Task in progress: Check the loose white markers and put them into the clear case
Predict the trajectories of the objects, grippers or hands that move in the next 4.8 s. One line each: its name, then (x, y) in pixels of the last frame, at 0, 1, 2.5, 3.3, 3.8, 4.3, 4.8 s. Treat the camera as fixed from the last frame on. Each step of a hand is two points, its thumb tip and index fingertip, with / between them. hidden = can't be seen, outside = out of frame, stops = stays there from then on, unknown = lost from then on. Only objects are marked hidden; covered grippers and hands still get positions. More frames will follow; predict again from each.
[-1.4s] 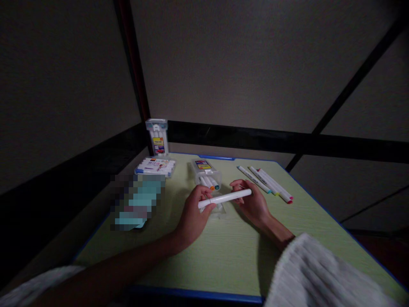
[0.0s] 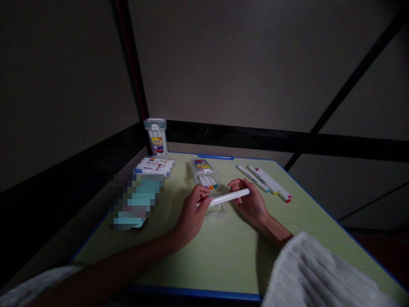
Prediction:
left hand: (211, 198)/(210, 196) (212, 201)/(211, 194) (213, 207)/(213, 195) (215, 208)/(220, 200) stops

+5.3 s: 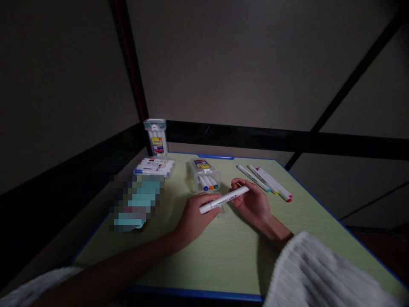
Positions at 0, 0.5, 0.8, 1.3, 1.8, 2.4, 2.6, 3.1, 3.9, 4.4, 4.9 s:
left hand: (220, 210)/(223, 199) (219, 206)/(223, 197) (218, 205)/(223, 196) (218, 206)/(222, 196) (218, 206)/(222, 196) (216, 207)/(223, 196) (215, 206)/(223, 196) (214, 206)/(222, 197) (212, 195)/(214, 199) (212, 198)/(211, 195) (212, 201)/(211, 193)

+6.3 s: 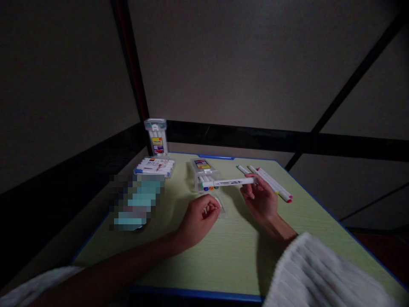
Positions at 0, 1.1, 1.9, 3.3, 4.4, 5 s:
white marker with green ends: (229, 182) (222, 187) (209, 191) (199, 183) (196, 180) (196, 180)
white marker with light blue ends: (248, 174) (248, 174) (248, 174) (252, 178) (252, 165) (227, 189)
left hand: (218, 210)/(217, 213) (216, 205)/(215, 204) (217, 199)/(213, 193) (200, 191)/(195, 188) (206, 203)/(203, 199) (213, 198)/(206, 191)
right hand: (257, 178)/(248, 177) (242, 189)/(227, 185) (225, 202)/(216, 194) (246, 183)/(244, 181) (264, 166)/(266, 172) (248, 174)/(252, 181)

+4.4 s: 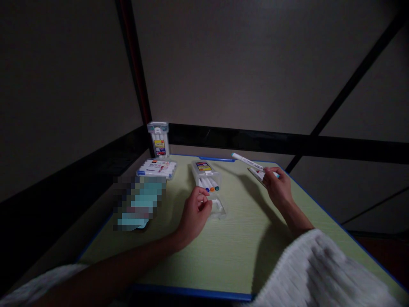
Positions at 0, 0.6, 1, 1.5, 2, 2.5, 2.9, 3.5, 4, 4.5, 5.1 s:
white marker with light blue ends: (254, 165) (232, 188) (229, 191) (228, 192) (228, 193) (229, 193) (231, 193) (231, 193) (231, 194) stops
left hand: (211, 201)/(208, 198) (218, 197)/(211, 191) (205, 183)/(211, 196) (206, 188)/(210, 196) (209, 189)/(209, 194) (210, 191)/(210, 192) (213, 196)/(213, 192) (214, 199)/(214, 189) (216, 201)/(215, 190) (221, 203)/(215, 179) (221, 206)/(215, 176)
right hand: (266, 167)/(268, 173) (251, 174)/(256, 180) (240, 181)/(242, 189) (247, 176)/(241, 185) (247, 178)/(242, 186) (251, 175)/(241, 185) (254, 172)/(243, 185) stops

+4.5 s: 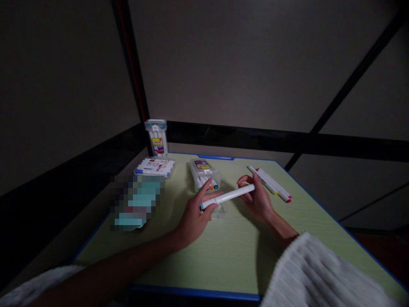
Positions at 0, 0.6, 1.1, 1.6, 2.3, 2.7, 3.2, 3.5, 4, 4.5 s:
left hand: (217, 204)/(211, 179) (217, 207)/(211, 176) (217, 210)/(214, 178) (218, 211)/(217, 181) (220, 207)/(216, 183) (221, 210)/(218, 184) stops
right hand: (253, 171)/(241, 185) (250, 172)/(240, 184) (250, 173)/(241, 184) (248, 176)/(242, 184) (248, 178)/(241, 184) (248, 179)/(241, 184) (247, 177)/(239, 185) (247, 177)/(238, 185) (245, 175)/(236, 190) (242, 179)/(236, 187)

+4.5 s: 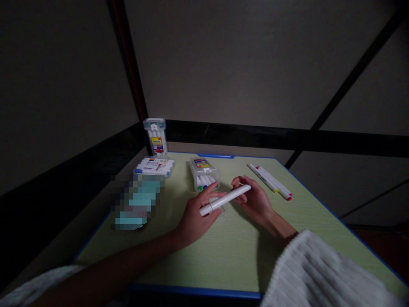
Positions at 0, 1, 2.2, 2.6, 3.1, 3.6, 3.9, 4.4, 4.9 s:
left hand: (221, 211)/(218, 183) (223, 211)/(219, 188) (218, 207)/(218, 186) (217, 209)/(218, 187) (217, 209)/(218, 188) (218, 209)/(219, 187) (212, 195)/(217, 187) (212, 195)/(213, 192) (214, 197)/(211, 191)
right hand: (241, 176)/(235, 185) (244, 180)/(238, 182) (248, 172)/(237, 183) (245, 175)/(236, 184) (245, 175)/(237, 184) (246, 177)/(239, 183) (250, 176)/(243, 181) stops

